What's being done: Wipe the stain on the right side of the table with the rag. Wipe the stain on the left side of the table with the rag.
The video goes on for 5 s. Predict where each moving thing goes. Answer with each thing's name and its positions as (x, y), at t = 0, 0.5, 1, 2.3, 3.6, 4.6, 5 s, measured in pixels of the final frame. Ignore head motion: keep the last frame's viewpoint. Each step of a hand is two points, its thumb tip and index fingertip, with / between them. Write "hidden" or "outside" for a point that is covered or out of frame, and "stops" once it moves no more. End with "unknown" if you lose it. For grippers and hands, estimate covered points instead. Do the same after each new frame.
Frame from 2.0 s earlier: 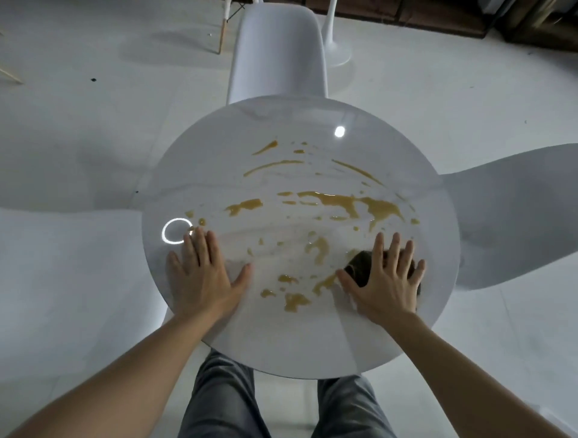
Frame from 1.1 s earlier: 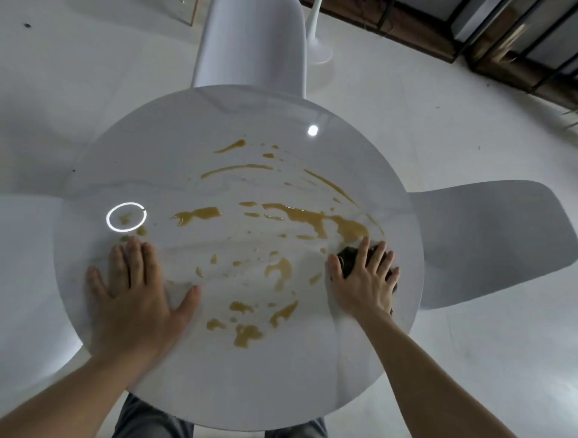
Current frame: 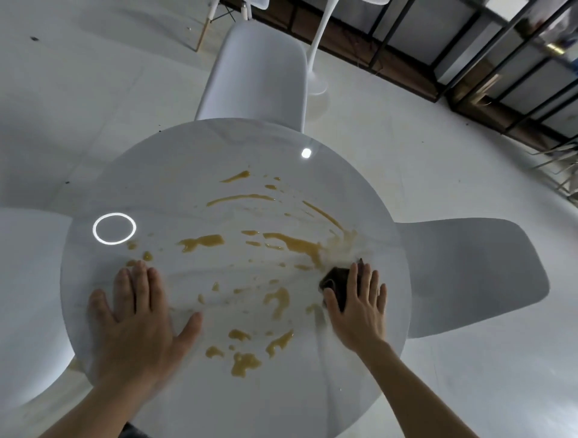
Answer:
dark rag: (348, 287) (354, 252) (294, 187) (356, 241) (127, 207) (331, 224) (293, 191)
right hand: (330, 290)/(358, 266) (338, 240)/(369, 236) (271, 182)/(295, 168) (335, 236)/(362, 226) (91, 227)/(95, 197) (321, 230)/(328, 211) (281, 192)/(290, 176)

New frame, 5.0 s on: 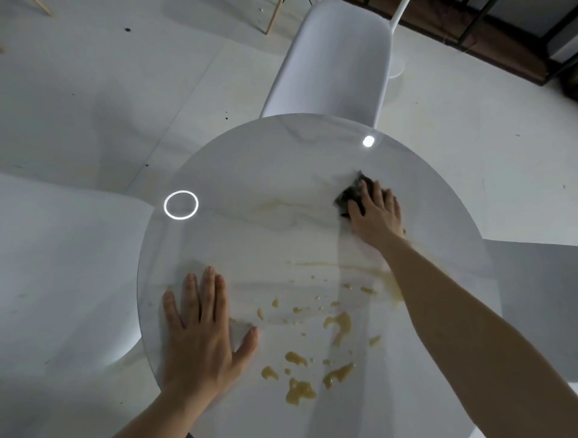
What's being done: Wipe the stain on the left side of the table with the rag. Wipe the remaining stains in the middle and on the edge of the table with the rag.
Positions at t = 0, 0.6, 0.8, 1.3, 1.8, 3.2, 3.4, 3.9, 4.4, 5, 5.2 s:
dark rag: (366, 201) (294, 207) (384, 217) (465, 303) (382, 263) (398, 368) (377, 404) (345, 258) (319, 307) (315, 415) (301, 356)
right hand: (352, 202)/(363, 183) (273, 216)/(282, 187) (368, 222)/(381, 199) (451, 305)/(471, 287) (364, 260)/(387, 240) (379, 374)/(393, 336) (353, 410)/(369, 367) (326, 261)/(339, 233) (301, 317)/(304, 280) (280, 428)/(305, 376) (264, 366)/(297, 322)

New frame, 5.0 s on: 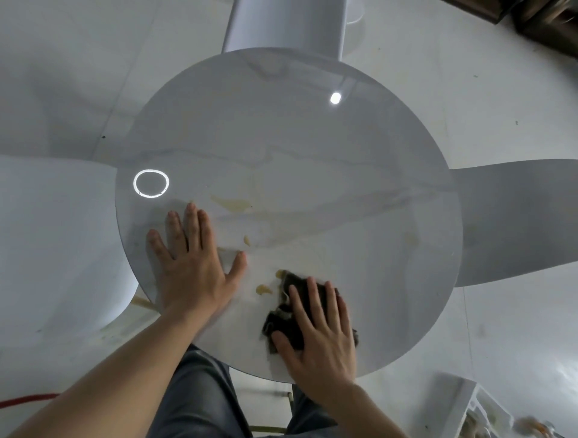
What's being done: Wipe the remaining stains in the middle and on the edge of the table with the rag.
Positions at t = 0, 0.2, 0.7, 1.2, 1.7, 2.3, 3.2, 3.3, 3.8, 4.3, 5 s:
dark rag: (307, 315) (289, 270) (230, 165) (241, 229) (375, 220) (205, 140) (292, 259) (277, 276) (418, 254) (249, 209) (376, 185)
right hand: (278, 330)/(295, 287) (256, 282)/(282, 243) (200, 180)/(215, 143) (219, 248)/(211, 226) (360, 229)/(366, 205) (186, 151)/(180, 132) (270, 266)/(272, 238) (251, 289)/(252, 258) (406, 258)/(418, 239) (227, 217)/(222, 197) (369, 187)/(376, 170)

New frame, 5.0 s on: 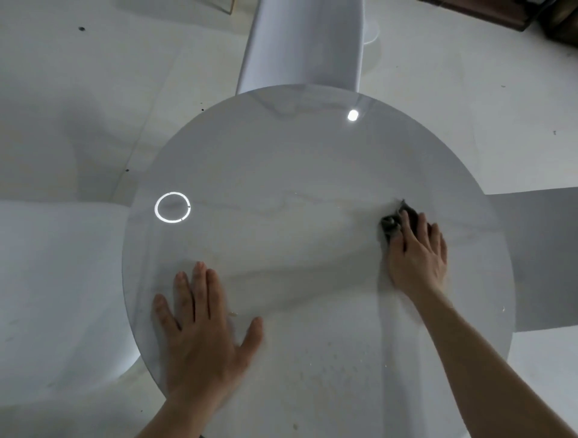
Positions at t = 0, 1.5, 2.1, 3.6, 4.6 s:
dark rag: (406, 230) (296, 288) (464, 312) (364, 232) (424, 338)
left hand: (254, 321)/(207, 277) (241, 311)/(205, 275) (237, 314)/(204, 278) (239, 316)/(207, 280) (283, 338)/(270, 277)
right hand: (398, 233)/(405, 212) (276, 299)/(282, 267) (457, 319)/(466, 295) (353, 240)/(359, 215) (408, 342)/(430, 313)

